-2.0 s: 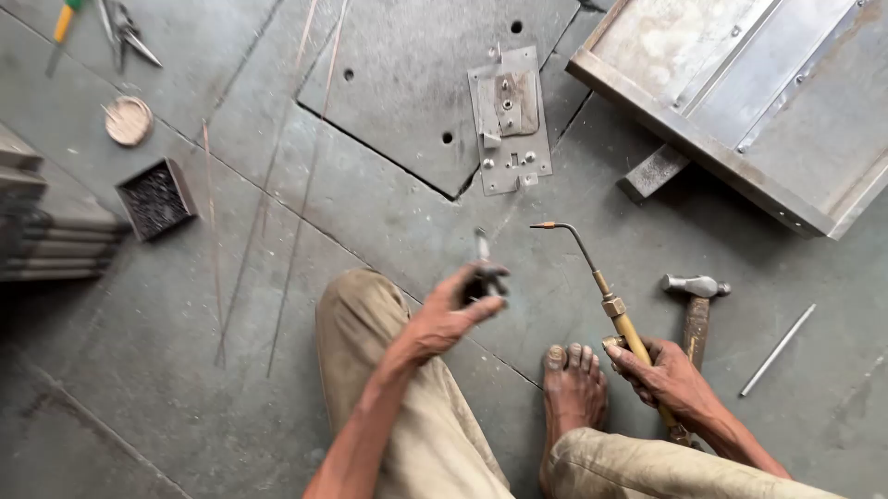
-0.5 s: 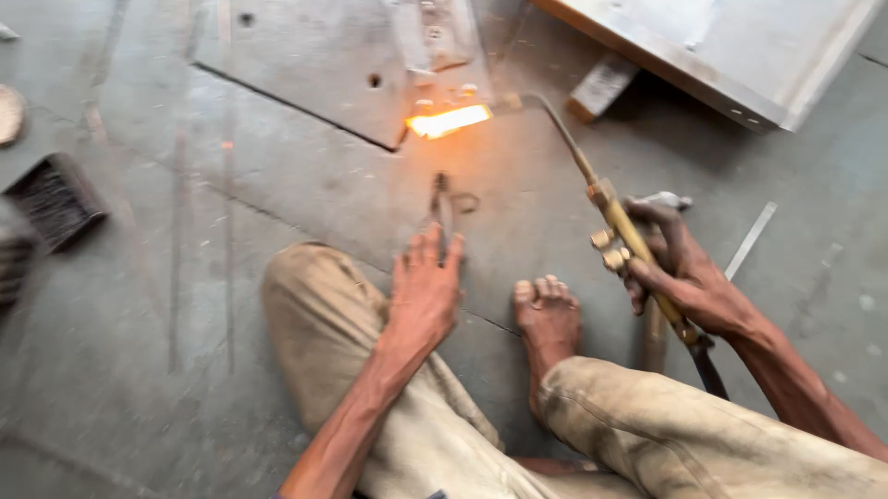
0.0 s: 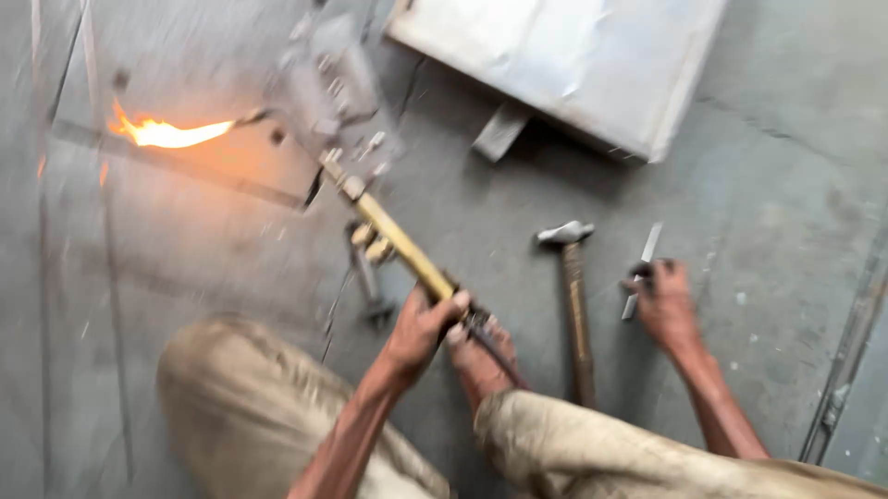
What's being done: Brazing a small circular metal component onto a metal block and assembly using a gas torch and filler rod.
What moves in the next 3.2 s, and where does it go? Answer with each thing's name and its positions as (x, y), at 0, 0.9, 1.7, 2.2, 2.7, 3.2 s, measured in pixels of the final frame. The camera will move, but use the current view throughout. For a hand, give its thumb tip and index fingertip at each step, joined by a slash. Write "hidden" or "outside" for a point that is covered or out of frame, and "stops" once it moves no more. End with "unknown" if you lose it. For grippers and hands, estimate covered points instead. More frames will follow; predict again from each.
brass gas torch: (377, 218) (686, 275) (523, 267) (512, 263) (507, 261) (509, 256)
steel lock plate assembly: (340, 100) (351, 111) (477, 183) stops
pointed steel punch rod: (642, 270) hidden outside stops
left hand: (464, 296)/(463, 295) (395, 191)/(385, 178) (521, 278)/(526, 277) (517, 274)/(511, 299) (508, 276)/(507, 296) (505, 274)/(507, 301)
right hand: (639, 281)/(645, 268) (672, 240)/(629, 240) (543, 342)/(547, 267) (538, 322)/(533, 260) (534, 322)/(526, 259) (541, 306)/(532, 255)

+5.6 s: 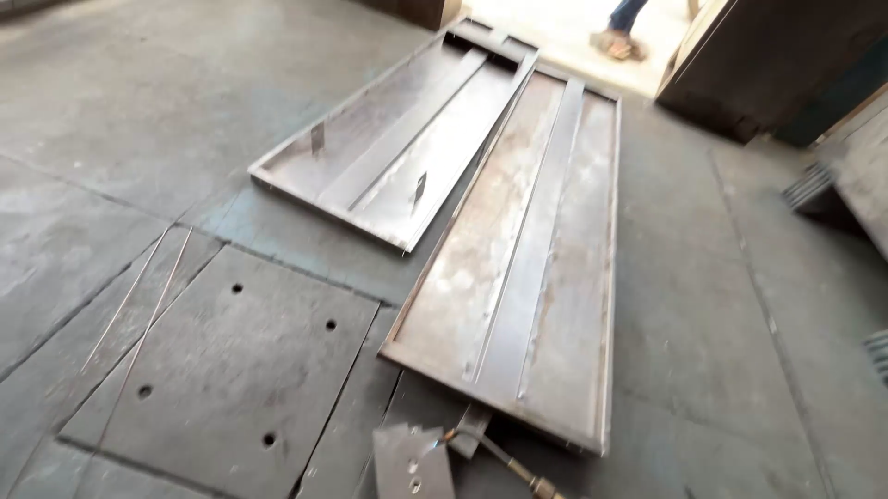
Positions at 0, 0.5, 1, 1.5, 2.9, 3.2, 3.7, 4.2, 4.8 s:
left hand: (329, 471)/(328, 461) (381, 422)/(375, 423) (287, 434)/(276, 448) unknown
right hand: (596, 493)/(602, 470) outside outside outside outside outside outside outside outside

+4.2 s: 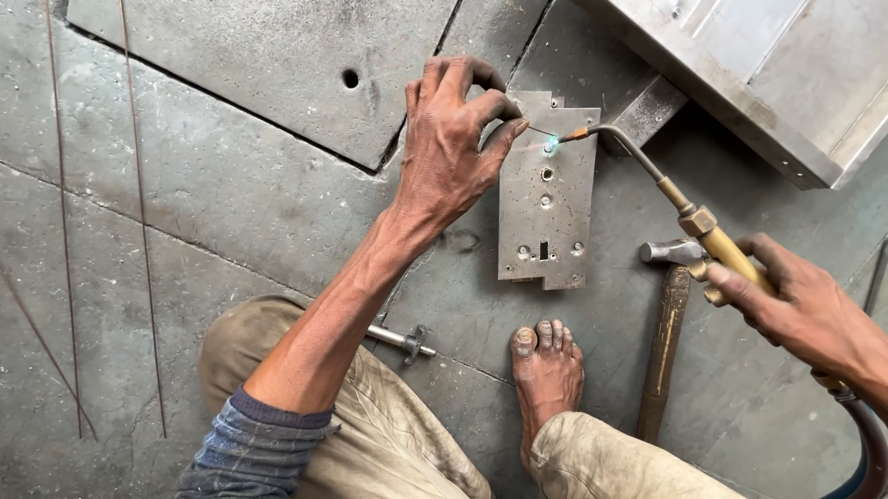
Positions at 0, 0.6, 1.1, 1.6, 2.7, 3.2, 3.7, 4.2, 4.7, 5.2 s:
right hand: (709, 280)/(736, 283) (707, 279)/(733, 278) (708, 280)/(732, 276) (710, 281)/(732, 275) (710, 281)/(733, 290) (709, 279)/(733, 286) (707, 279)/(732, 285) (700, 299)/(747, 300) (706, 280)/(725, 269) (704, 279)/(727, 276)

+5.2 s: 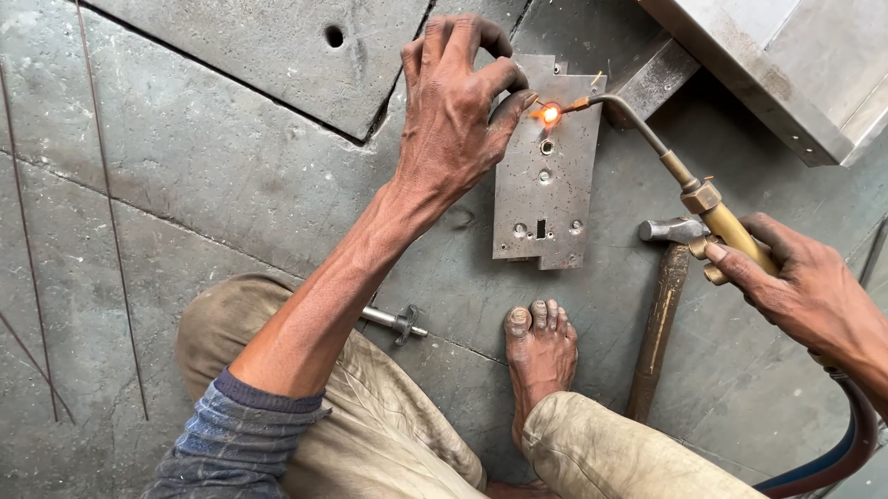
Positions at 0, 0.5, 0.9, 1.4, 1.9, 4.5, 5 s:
brass gas torch: (715, 213) (712, 214) (708, 211) (708, 210) (710, 207) (867, 154) outside
long copper filler rod: (25, 353) (25, 353) (25, 353) (25, 353) (25, 353) hidden outside
short filler rod stub: (538, 103) (536, 106) (529, 110) (527, 117) hidden hidden hidden
left hand: (526, 102)/(517, 87) (525, 107)/(516, 90) (531, 106)/(517, 91) (536, 109)/(520, 93) (529, 102)/(522, 83) (60, 23)/outside unknown
right hand: (709, 254)/(732, 250) (706, 252)/(729, 259) (703, 249)/(729, 260) (704, 250)/(729, 244) (704, 247)/(724, 234) (575, 300)/(596, 280) (887, 197)/(881, 178)

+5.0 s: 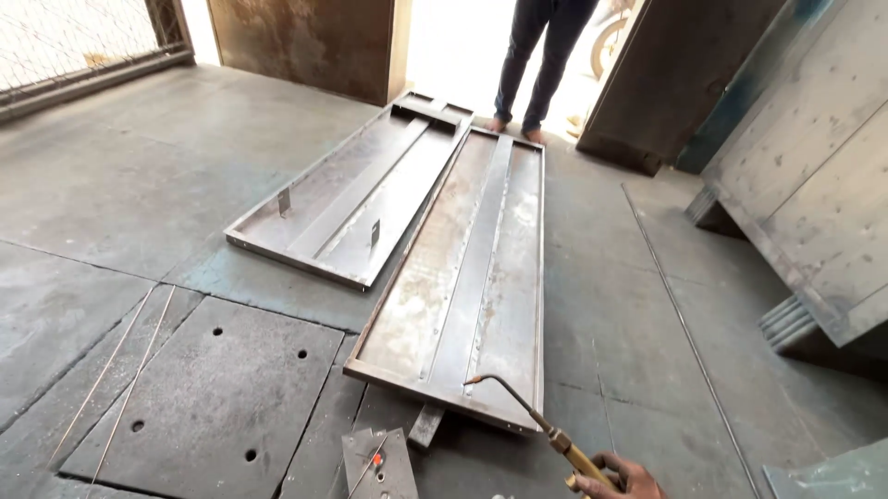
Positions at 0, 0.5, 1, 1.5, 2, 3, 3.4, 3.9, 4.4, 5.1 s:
brass gas torch: (573, 455) (523, 470) (603, 495) (545, 474) outside outside outside outside outside outside
long copper filler rod: (162, 419) (168, 488) (216, 426) (265, 363) (156, 481) (170, 464) (175, 464) (181, 463) (185, 462) (190, 464)
right hand: (579, 476)/(584, 470) (572, 461)/(562, 444) outside outside outside outside outside outside outside outside

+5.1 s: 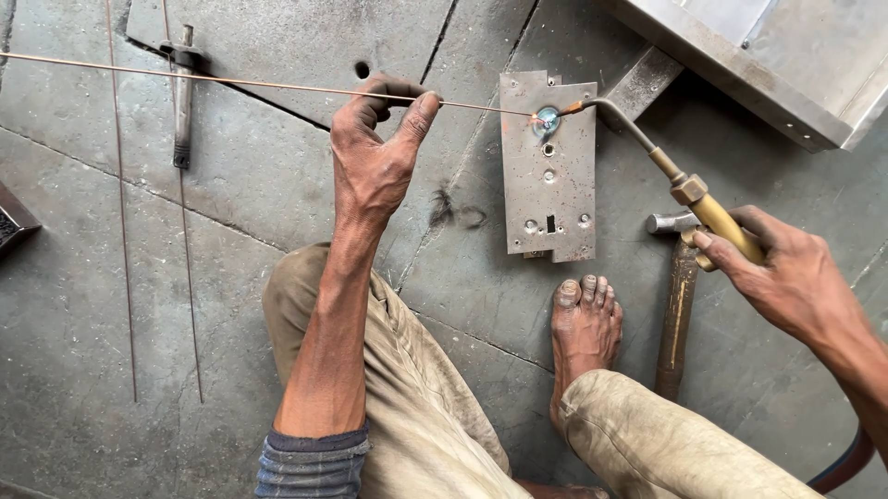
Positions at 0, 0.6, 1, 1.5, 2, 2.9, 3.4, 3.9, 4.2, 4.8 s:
long copper filler rod: (264, 83) (275, 82) (277, 82) (282, 87) (288, 87) (293, 90) (297, 92) (300, 95) stops
left hand: (436, 101)/(429, 104) (435, 99)/(431, 101) (436, 99)/(432, 101) (436, 103)/(433, 107) (440, 105)/(436, 109) (441, 108)/(438, 112) (441, 107)/(438, 113) (442, 110)/(438, 114) (443, 112)/(439, 116) (446, 118)/(441, 116)
right hand: (702, 246)/(729, 238) (702, 247)/(730, 244) (698, 252)/(733, 246) (704, 251)/(733, 256) (707, 250)/(734, 245) (711, 254)/(736, 250) (713, 254)/(739, 252) (713, 256)/(740, 252) (713, 257)/(743, 255) (709, 256)/(735, 257)

